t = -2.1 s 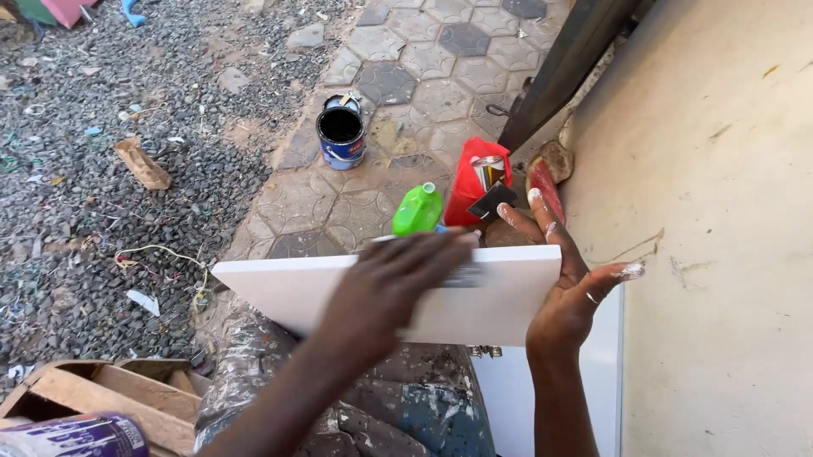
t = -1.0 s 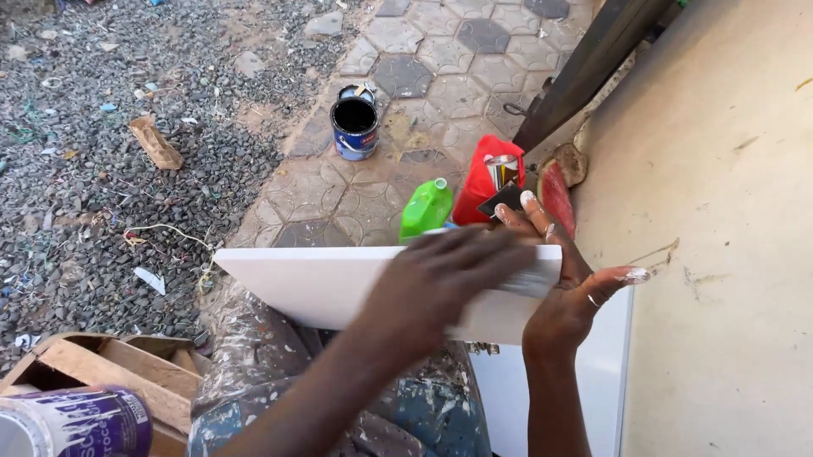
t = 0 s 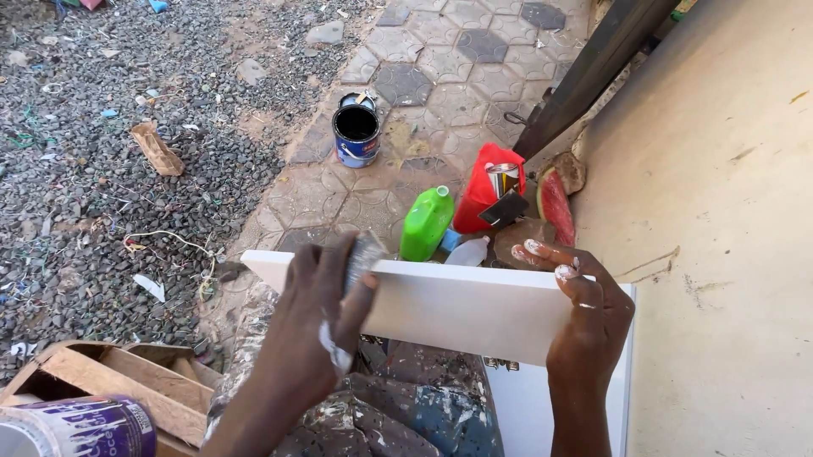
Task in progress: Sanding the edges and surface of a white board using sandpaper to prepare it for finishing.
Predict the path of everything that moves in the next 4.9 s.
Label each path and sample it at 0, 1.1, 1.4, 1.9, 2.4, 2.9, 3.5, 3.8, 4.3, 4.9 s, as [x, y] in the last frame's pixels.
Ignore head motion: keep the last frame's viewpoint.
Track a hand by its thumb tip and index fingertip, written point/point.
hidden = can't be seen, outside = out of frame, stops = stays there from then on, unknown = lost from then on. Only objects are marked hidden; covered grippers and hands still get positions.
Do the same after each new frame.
white rectangular board: [426, 305] [438, 305] [439, 292] [434, 295] [422, 292] [424, 295] [426, 299] [422, 305] [416, 309] [428, 304]
gray folded sandpaper: [356, 263] [428, 272] [444, 252] [444, 260] [443, 266] [472, 271] [447, 265] [468, 282] [493, 294] [357, 266]
left hand: [373, 277]/[358, 240] [418, 301]/[498, 255] [409, 287]/[507, 248] [432, 293]/[498, 244] [433, 310]/[503, 251] [460, 305]/[542, 254] [410, 306]/[511, 254] [466, 324]/[539, 259] [475, 329]/[565, 275] [354, 286]/[417, 241]
right hand: [567, 282]/[532, 249] [653, 260]/[549, 228] [665, 255]/[560, 219] [648, 244]/[537, 216] [641, 251]/[523, 214] [638, 258]/[524, 221] [636, 258]/[530, 218] [623, 256]/[522, 216] [630, 278]/[526, 232] [644, 271]/[526, 220]

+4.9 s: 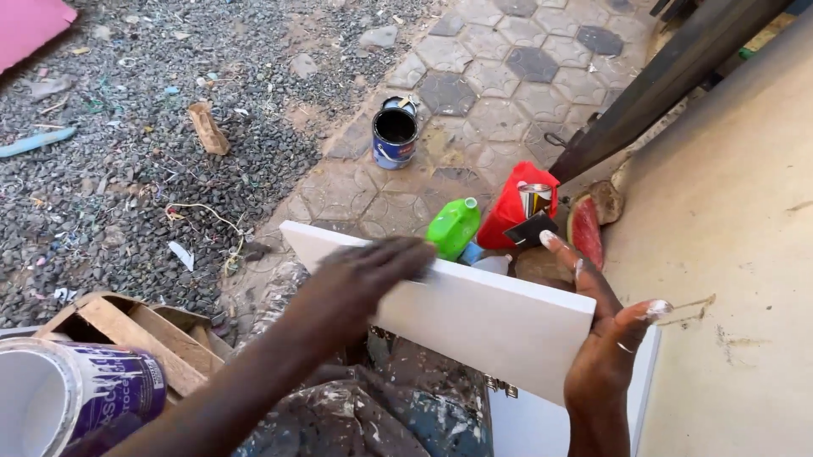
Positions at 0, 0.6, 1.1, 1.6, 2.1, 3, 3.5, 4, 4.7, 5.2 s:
white rectangular board: [438, 308] [431, 303] [428, 308] [426, 305] [427, 303] [424, 304] [422, 300] [436, 304] [405, 323] [386, 330]
gray folded sandpaper: [375, 261] [440, 282] [467, 293] [516, 311] [498, 298] [498, 306] [522, 321] [461, 319] [380, 315] [456, 378]
left hand: [369, 280]/[436, 246] [442, 311]/[507, 262] [465, 336]/[538, 295] [544, 343]/[588, 292] [502, 333]/[564, 279] [516, 339]/[568, 289] [541, 351]/[597, 309] [298, 255]/[331, 195] [421, 295]/[421, 307] [490, 363]/[482, 386]
right hand: [664, 307]/[549, 241] [645, 293]/[540, 234] [635, 304]/[540, 240] [649, 316]/[545, 246] [655, 315]/[550, 244] [642, 327]/[547, 252] [650, 346]/[585, 281] [558, 298]/[556, 257] [592, 347]/[532, 282] [576, 382]/[506, 307]

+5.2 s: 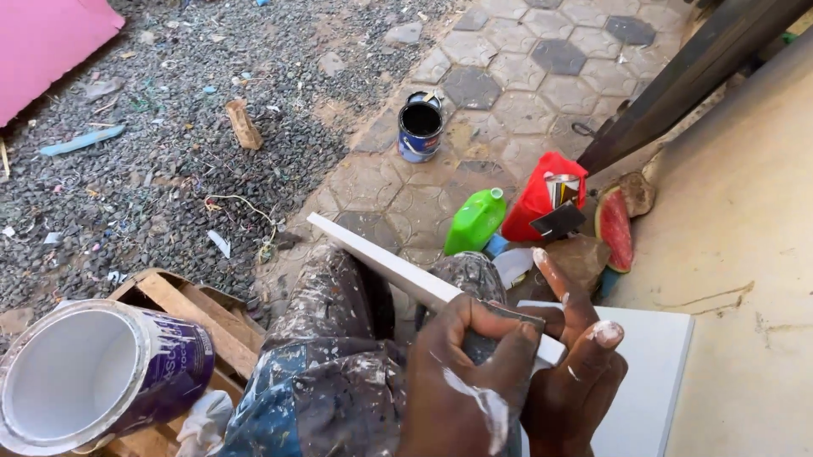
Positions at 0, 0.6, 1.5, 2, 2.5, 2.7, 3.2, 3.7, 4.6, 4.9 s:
white rectangular board: [429, 289] [426, 300] [412, 294] [406, 292] [401, 303] [408, 294] [407, 288] [399, 284] [386, 280] [379, 286]
gray folded sandpaper: [493, 340] [485, 361] [407, 318] [420, 336] [390, 328] [413, 338] [403, 320] [445, 338] [427, 339] [385, 319]
left hand: [526, 326]/[518, 347] [524, 350]/[515, 362] [441, 287]/[431, 306] [458, 306]/[448, 324] [406, 282]/[395, 306] [447, 308]/[440, 329] [429, 293]/[419, 315] [477, 318]/[457, 346] [449, 311]/[441, 336] [382, 266]/[376, 285]
right hand: [614, 329]/[543, 272] [589, 346]/[513, 276] [562, 324]/[490, 276] [564, 331]/[499, 283] [505, 339]/[535, 290] [556, 322]/[491, 283] [475, 302]/[546, 317] [553, 324]/[511, 265] [535, 315]/[496, 259] [473, 320]/[508, 310]

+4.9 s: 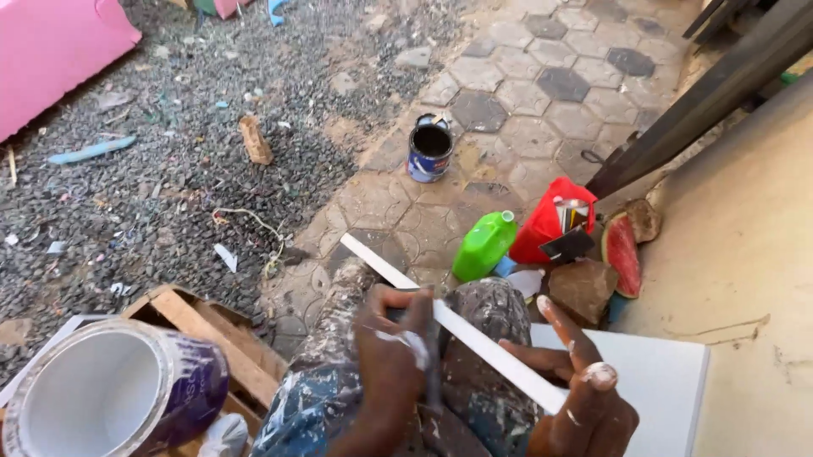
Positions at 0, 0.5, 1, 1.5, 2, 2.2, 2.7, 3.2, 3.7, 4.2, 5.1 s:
white rectangular board: [451, 321] [471, 310] [493, 312] [506, 316] [497, 302] [498, 306] [497, 302] [501, 295] [502, 292] [499, 292] [494, 292]
gray folded sandpaper: [428, 345] [481, 341] [377, 282] [395, 266] [436, 272] [485, 275] [438, 271] [569, 290] [575, 296] [588, 305] hidden
left hand: [426, 291]/[419, 310] [503, 315]/[505, 331] [386, 243]/[376, 256] [413, 267]/[408, 262] [441, 373]/[446, 262] [494, 358]/[498, 268] [449, 347]/[455, 256] [570, 314]/[587, 281] [574, 339]/[593, 284] [587, 340]/[602, 299] [647, 351]/[638, 331]
right hand: [546, 359]/[601, 357] [662, 356]/[571, 306] [709, 336]/[640, 295] [692, 336]/[659, 301] [618, 331]/[621, 276] [614, 320]/[621, 277] [599, 309]/[601, 270] [616, 306]/[608, 260] [687, 293]/[623, 261] [701, 305]/[622, 264] [729, 365]/[698, 282]

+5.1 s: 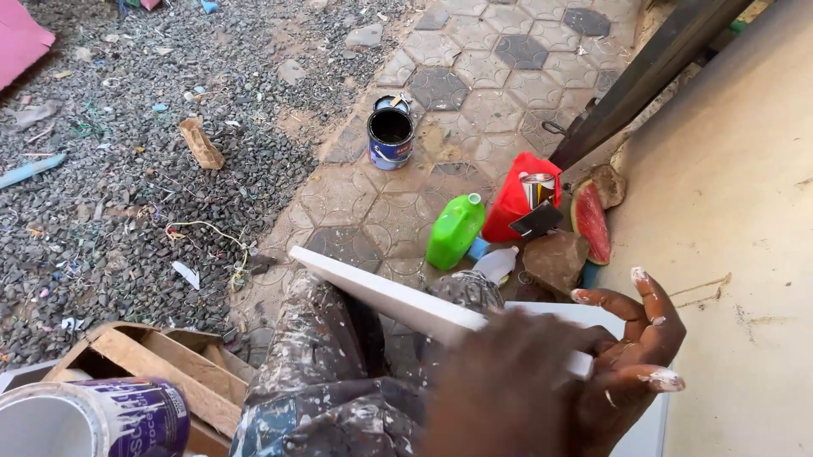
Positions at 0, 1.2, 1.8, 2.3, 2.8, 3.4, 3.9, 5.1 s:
white rectangular board: [434, 317] [445, 314] [505, 334] [495, 345] [489, 349] [471, 356] [483, 351] [477, 345]
gray folded sandpaper: hidden [351, 262] [389, 275] [488, 333] [468, 339] [576, 345] [497, 355] [437, 360]
left hand: [598, 367]/[587, 345] [335, 317]/[366, 256] [392, 298]/[394, 251] [491, 366]/[511, 336] [492, 345]/[501, 311] [616, 326]/[592, 329] [531, 350]/[507, 354] [468, 346]/[455, 349]
right hand: [677, 393]/[645, 281] [672, 352]/[616, 272] [677, 283]/[654, 261] [632, 295]/[687, 270] [617, 311]/[661, 279] [725, 318]/[609, 294] [734, 312]/[621, 275] [716, 297]/[623, 259]

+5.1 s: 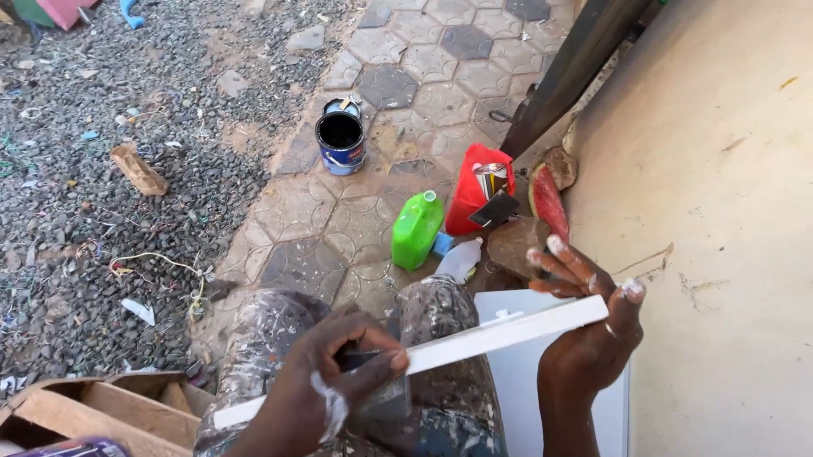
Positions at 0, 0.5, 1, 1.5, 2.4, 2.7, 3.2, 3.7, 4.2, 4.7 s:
white rectangular board: [417, 359] [432, 357] [405, 345] [406, 352] [409, 365] [413, 357] [413, 366] [406, 356] [387, 356] [403, 359]
gray folded sandpaper: [376, 381] [388, 381] [229, 373] [306, 380] [443, 368] [414, 366] [493, 360] [563, 331] [567, 321] [461, 358]
left hand: [408, 362]/[395, 367] [414, 363]/[408, 355] [240, 338]/[242, 345] [332, 351]/[331, 353] [483, 342]/[462, 347] [454, 347]/[436, 358] [510, 356]/[493, 342] [581, 303]/[556, 307] [609, 302]/[587, 304] [498, 339]/[478, 334]
right hand: [639, 289]/[557, 253] [664, 317]/[587, 257] [498, 289]/[563, 263] [593, 285]/[571, 269] [621, 298]/[570, 281] [642, 296]/[565, 294] [662, 311]/[598, 256] [639, 304]/[583, 258] [636, 308]/[576, 274] [650, 312]/[584, 264]

